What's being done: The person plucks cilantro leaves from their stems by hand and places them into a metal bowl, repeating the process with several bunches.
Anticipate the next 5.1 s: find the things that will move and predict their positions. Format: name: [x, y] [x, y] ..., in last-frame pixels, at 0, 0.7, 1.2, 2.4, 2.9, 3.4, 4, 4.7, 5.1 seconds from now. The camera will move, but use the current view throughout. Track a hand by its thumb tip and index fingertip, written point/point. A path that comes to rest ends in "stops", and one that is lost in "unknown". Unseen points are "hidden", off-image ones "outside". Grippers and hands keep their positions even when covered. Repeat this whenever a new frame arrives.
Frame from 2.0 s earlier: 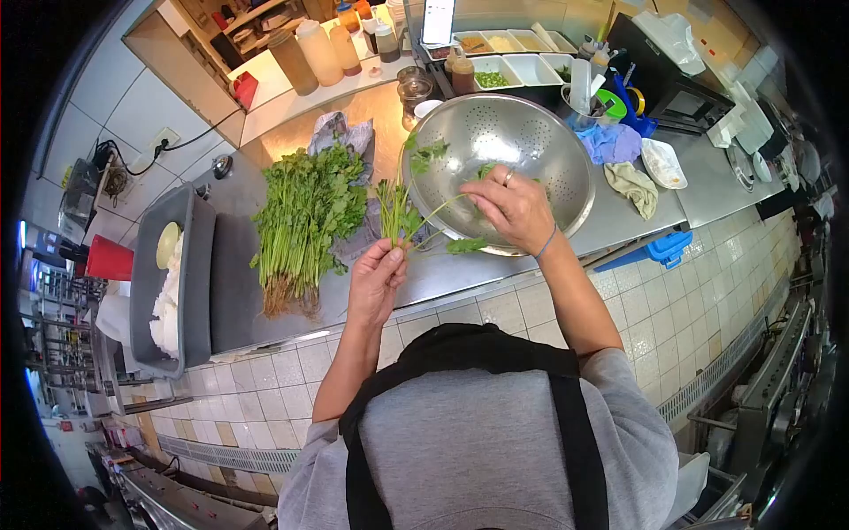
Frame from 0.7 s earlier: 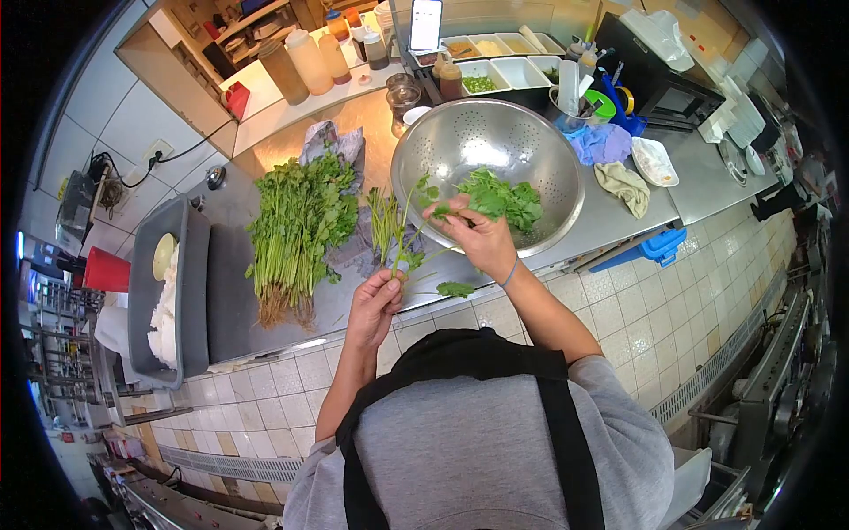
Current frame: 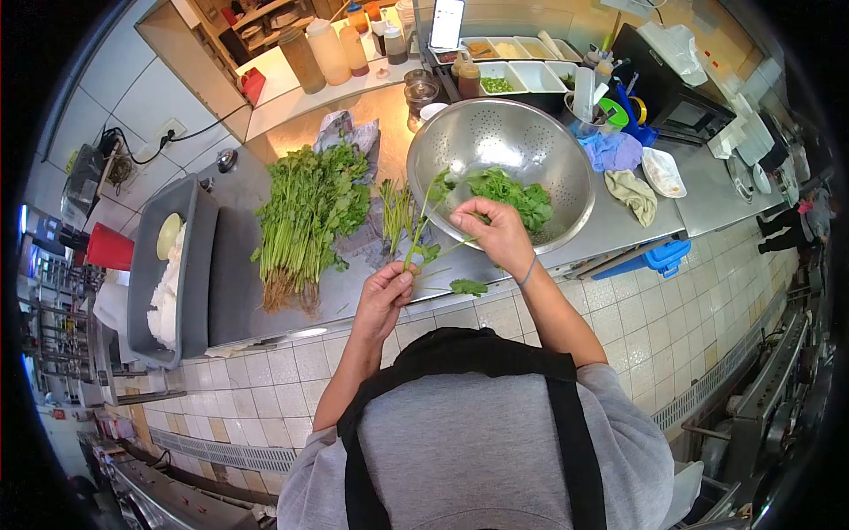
cilantro sprig: [418, 238] [412, 245] [418, 248] [395, 230] [395, 230] [395, 230] hidden hidden hidden
cilantro sprig: hidden hidden hidden hidden hidden hidden hidden [316, 242] [332, 225]
left hand: [406, 276]/[413, 270] [397, 276]/[406, 272] [400, 272]/[411, 272] [312, 282]/[306, 277] [320, 278]/[311, 276] [320, 263]/[323, 261] [379, 262]/[371, 242] [317, 258]/[319, 255] [311, 257]/[319, 251]
right hand: [457, 219]/[455, 216] [452, 225]/[444, 219] [456, 204]/[449, 199] [510, 207]/[506, 189] [504, 211]/[501, 197] [504, 219]/[500, 208] [483, 220]/[477, 207] [489, 217]/[480, 205] [478, 215]/[468, 203]

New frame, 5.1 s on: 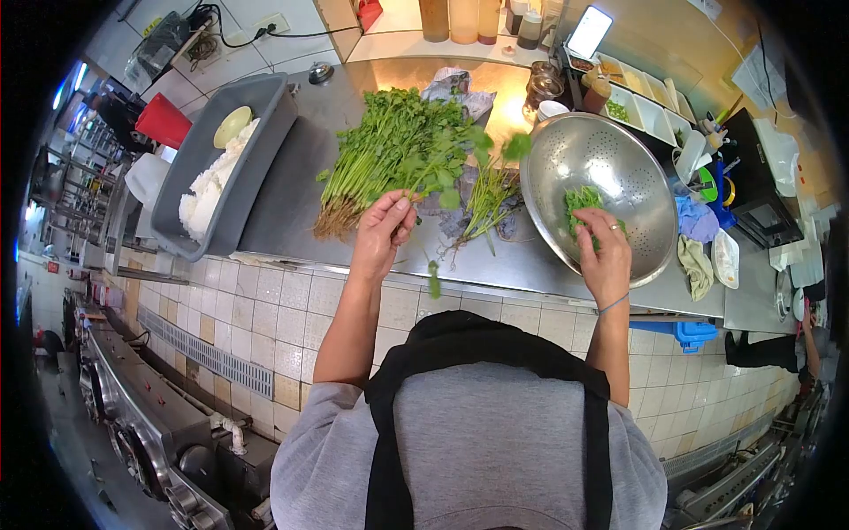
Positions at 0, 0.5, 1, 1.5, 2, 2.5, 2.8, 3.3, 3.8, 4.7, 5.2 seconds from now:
cilantro sprig: [438, 179] [489, 195] [495, 204] [488, 198] [505, 216] [489, 212] [465, 185] [454, 174] hidden hidden hidden
cilantro sprig: hidden hidden hidden hidden hidden hidden hidden hidden hidden [443, 183] [486, 195]
left hand: [403, 202]/[413, 199] [451, 214]/[460, 216] [467, 216]/[477, 219] [466, 203]/[478, 212] [479, 214]/[489, 229] [469, 212]/[480, 227] [460, 192]/[474, 199] [443, 195]/[451, 189] [464, 215]/[455, 194] [441, 214]/[449, 207] [463, 207]/[476, 212]
right hand: [583, 231]/[579, 216] [566, 199]/[565, 185] [547, 189]/[543, 185] [637, 191]/[636, 178] [525, 200]/[519, 191] [530, 199]/[525, 200] [585, 158]/[575, 159] [527, 227]/[525, 220] [596, 205]/[595, 196] [584, 211]/[582, 198] [575, 208]/[573, 194]

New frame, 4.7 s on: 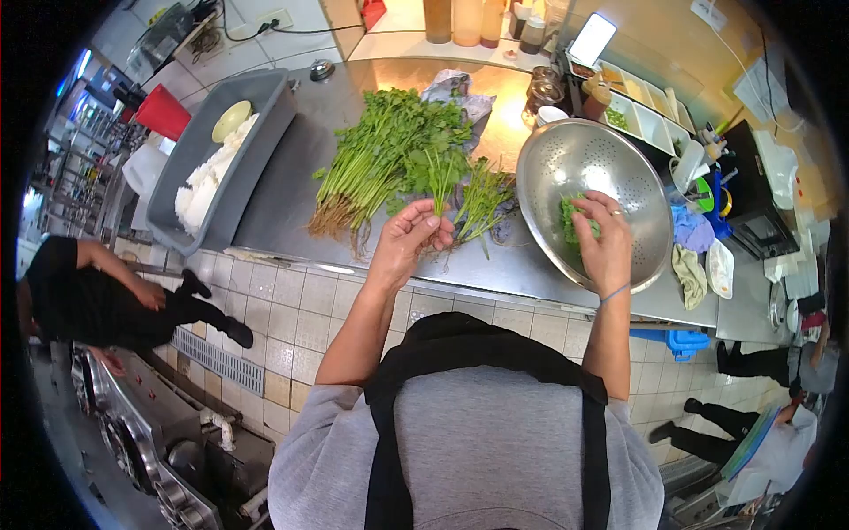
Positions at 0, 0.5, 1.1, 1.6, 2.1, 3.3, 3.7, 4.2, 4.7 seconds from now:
cilantro sprig: [439, 185] [482, 199] [479, 198] [471, 196] [489, 203] [479, 211] [460, 214] [444, 215] [470, 218]
left hand: [435, 216]/[444, 209] [458, 210]/[471, 215] [454, 203]/[463, 206] [448, 198]/[455, 196] unknown
right hand: [579, 217]/[578, 205] [571, 214]/[568, 201] [530, 242]/[535, 237] [535, 246]/[535, 237] [538, 219]/[527, 213] [519, 205]/[518, 197] [549, 191]/[540, 188] [595, 192]/[586, 185] [502, 220]/[503, 208]

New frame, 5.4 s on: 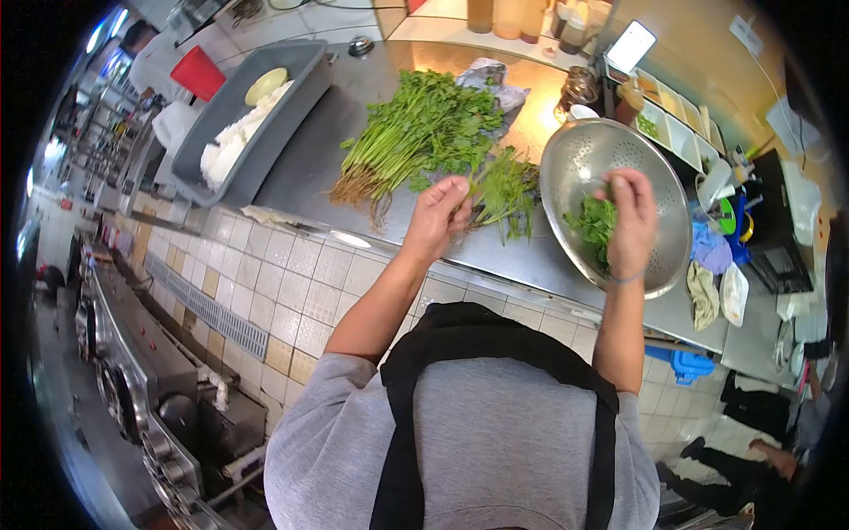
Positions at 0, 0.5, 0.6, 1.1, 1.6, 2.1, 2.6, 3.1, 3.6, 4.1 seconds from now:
small cilantro bunch with roots: hidden hidden hidden [327, 92] [315, 79] [295, 75] [295, 75] [295, 75] hidden hidden
cilantro bunch with roots: hidden hidden hidden hidden [371, 129] [390, 123] [351, 104] [353, 108] [343, 101] [338, 107]
left hand: [472, 191]/[479, 198] [421, 175]/[417, 167] [382, 159]/[379, 151] [350, 129]/[351, 129] [328, 129]/[324, 122] [372, 149]/[372, 139] [331, 130]/[336, 125] [375, 143]/[373, 127] [325, 126]/[321, 114] [357, 127]/[364, 119]
right hand: [619, 179]/[613, 174] [653, 228]/[654, 218] [650, 227]/[649, 216] [448, 160]/[444, 153] [423, 166]/[422, 161] [389, 185]/[382, 165] [393, 187]/[386, 169] [397, 177]/[383, 160] [403, 179]/[393, 161] [403, 177]/[396, 162]

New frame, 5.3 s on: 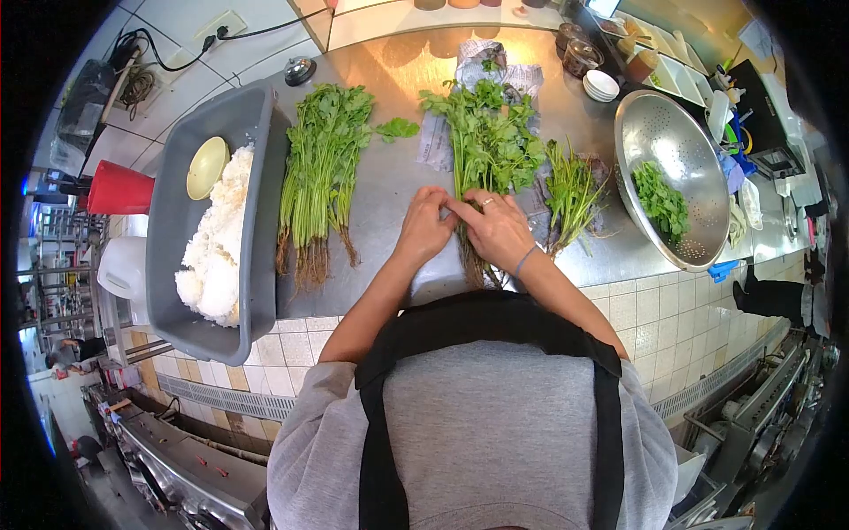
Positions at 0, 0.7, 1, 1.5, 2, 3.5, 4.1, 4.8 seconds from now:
leafy cilantro bunch with roots: [487, 162] [494, 165] [491, 163] [494, 166] [496, 168] [489, 174] [497, 172] [533, 176]
small cilantro bunch with roots: hidden [446, 163] [463, 172] [416, 157] [351, 130] hidden hidden hidden
cilantro sprig: hidden hidden hidden hidden hidden hidden [446, 180] [388, 153]
left hand: [452, 213]/[447, 199] [449, 196]/[448, 195] [477, 205]/[472, 198] [400, 188]/[404, 182] [339, 175]/[339, 168] [402, 207]/[389, 186] [432, 200]/[435, 201] [373, 180]/[378, 173]
right hand: [472, 224]/[456, 207] [501, 214]/[505, 200] [489, 223]/[494, 207] [492, 232]/[478, 197] [492, 230]/[475, 208] [487, 223]/[499, 193] [493, 218]/[508, 181] [547, 205]/[535, 183]

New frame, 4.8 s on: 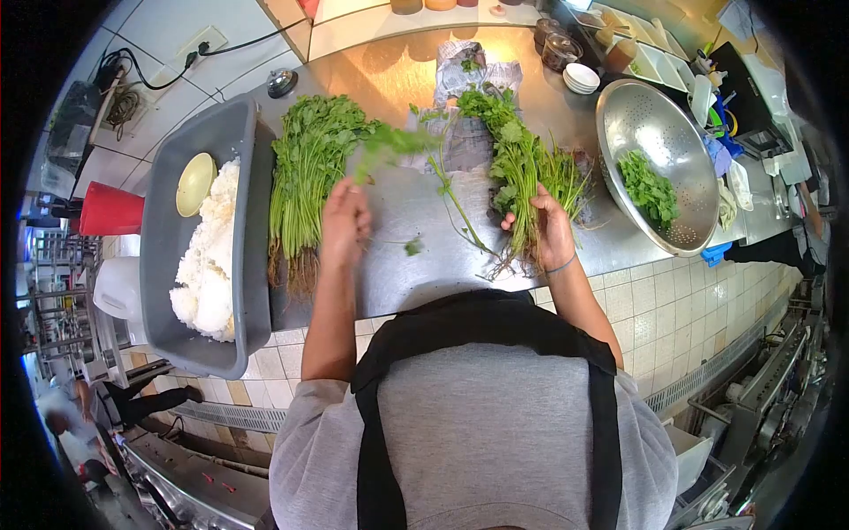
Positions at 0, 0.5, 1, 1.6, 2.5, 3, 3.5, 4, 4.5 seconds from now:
leafy cilantro bunch with roots: [517, 172] [491, 170] [499, 176] [501, 176] [487, 173] stops
left hand: [358, 187]/[363, 179] [422, 201]/[409, 187] [454, 208]/[444, 202] [331, 171]/[329, 168] [386, 197]/[385, 197] [416, 201]/[417, 198] [504, 211]/[503, 208] [455, 180]/[443, 164] [314, 203]/[298, 197]
right hand: [533, 200]/[520, 180] [501, 209]/[490, 190] [519, 206]/[500, 189] [519, 203]/[502, 186] [497, 207]/[487, 186] [504, 193]/[504, 182] [565, 206]/[562, 202] [662, 194]/[667, 169] [617, 199]/[616, 174]

